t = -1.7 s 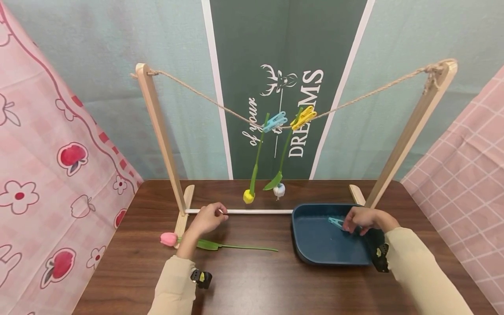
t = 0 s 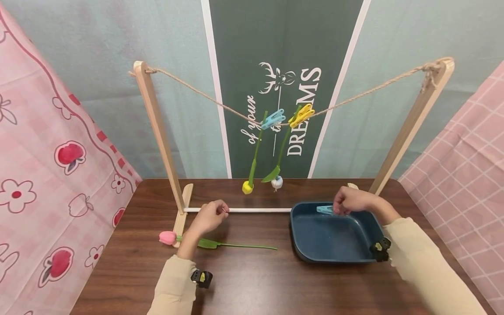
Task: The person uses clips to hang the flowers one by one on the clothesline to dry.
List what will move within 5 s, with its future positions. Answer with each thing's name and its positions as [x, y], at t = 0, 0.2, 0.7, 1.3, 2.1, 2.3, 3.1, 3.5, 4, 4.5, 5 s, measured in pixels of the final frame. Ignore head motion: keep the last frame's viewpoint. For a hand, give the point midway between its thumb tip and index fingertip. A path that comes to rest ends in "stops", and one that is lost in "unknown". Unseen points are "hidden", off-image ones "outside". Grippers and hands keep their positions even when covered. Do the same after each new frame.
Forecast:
light blue clothespin: [326, 210] [321, 207] [310, 207] [298, 210] [281, 216] [279, 217] [276, 217] [274, 216] stops
left hand: [231, 215] [233, 216] [239, 216] [249, 217] [267, 221] [270, 222] [272, 222] [270, 221] stops
right hand: [345, 214] [340, 211] [329, 213] [316, 216] [299, 221] [296, 224] [291, 225] [291, 224] [292, 218] [289, 220] [288, 219]

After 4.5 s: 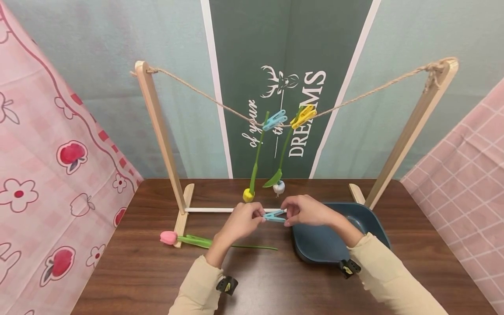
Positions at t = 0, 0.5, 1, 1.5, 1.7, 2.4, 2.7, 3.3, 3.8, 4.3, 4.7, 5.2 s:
light blue clothespin: [274, 216] [274, 215] [274, 215] [274, 214] [274, 214] [275, 213] [275, 212] [278, 212] [282, 212] [285, 212] [288, 213] [290, 214]
left hand: [269, 220] [269, 220] [269, 221] [268, 221] [269, 221] [271, 221] [269, 218] [255, 222] [244, 229] [239, 236] [236, 244] [234, 246]
right hand: [290, 221] [289, 220] [288, 219] [287, 217] [287, 215] [289, 214] [290, 212] [294, 214] [298, 214] [301, 214] [303, 215] [305, 216]

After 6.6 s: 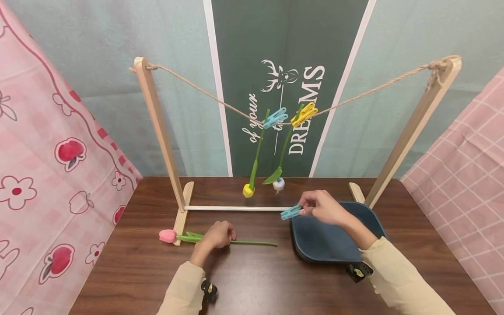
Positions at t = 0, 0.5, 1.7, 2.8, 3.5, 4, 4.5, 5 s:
pink artificial tulip: [218, 241] [216, 237] [219, 222] [226, 214] [231, 215] [238, 207] [239, 199] [239, 196]
left hand: [231, 243] [230, 238] [232, 222] [244, 210] [245, 203] [245, 198] [243, 192] [243, 189]

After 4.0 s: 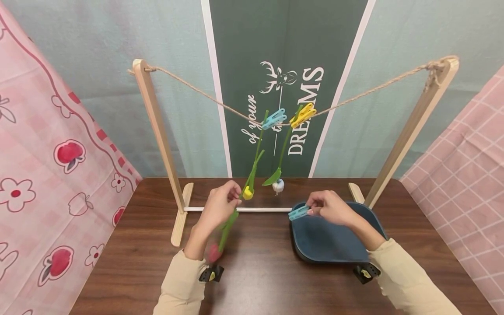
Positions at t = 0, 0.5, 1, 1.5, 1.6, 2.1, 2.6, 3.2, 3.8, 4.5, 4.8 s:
light blue clothespin: [299, 213] [299, 212] [299, 210] [298, 210] [298, 210] [298, 209] [295, 203] stops
pink artificial tulip: [235, 208] [236, 201] [237, 197] [237, 196] [237, 196] [237, 194] [238, 191] [238, 181] [237, 174] stops
left hand: [244, 199] [242, 193] [242, 190] [242, 189] [242, 189] [242, 187] [242, 183] [244, 171] [242, 162] stops
right hand: [315, 211] [315, 213] [314, 212] [315, 211] [315, 211] [314, 209] [311, 203] stops

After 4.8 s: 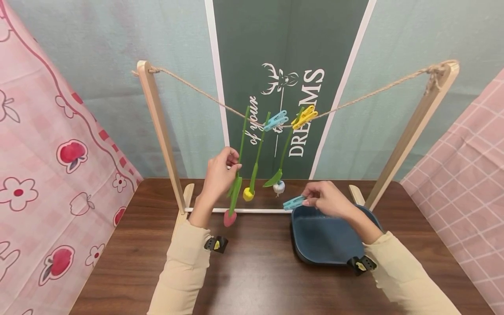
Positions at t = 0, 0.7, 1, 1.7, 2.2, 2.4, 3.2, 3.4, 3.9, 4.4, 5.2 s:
light blue clothespin: [295, 203] [284, 187] [278, 178] [273, 158] [270, 142] [270, 137] [264, 118] [263, 116] [261, 115] [260, 117] [259, 119]
right hand: [310, 203] [300, 187] [294, 179] [289, 156] [288, 140] [287, 135] [282, 114] [280, 112] [279, 111] [278, 112] [277, 114]

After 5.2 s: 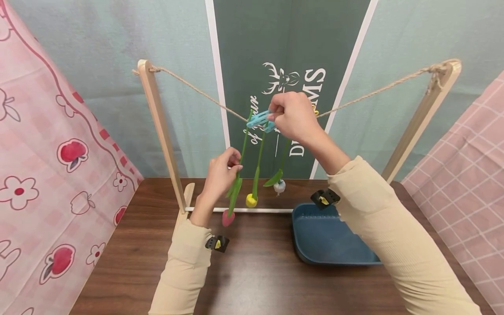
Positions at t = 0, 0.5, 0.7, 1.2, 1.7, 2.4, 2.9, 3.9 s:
right hand: [277, 114] [274, 113] [274, 113] [275, 114] [282, 116] [286, 132] [289, 144] [302, 160]

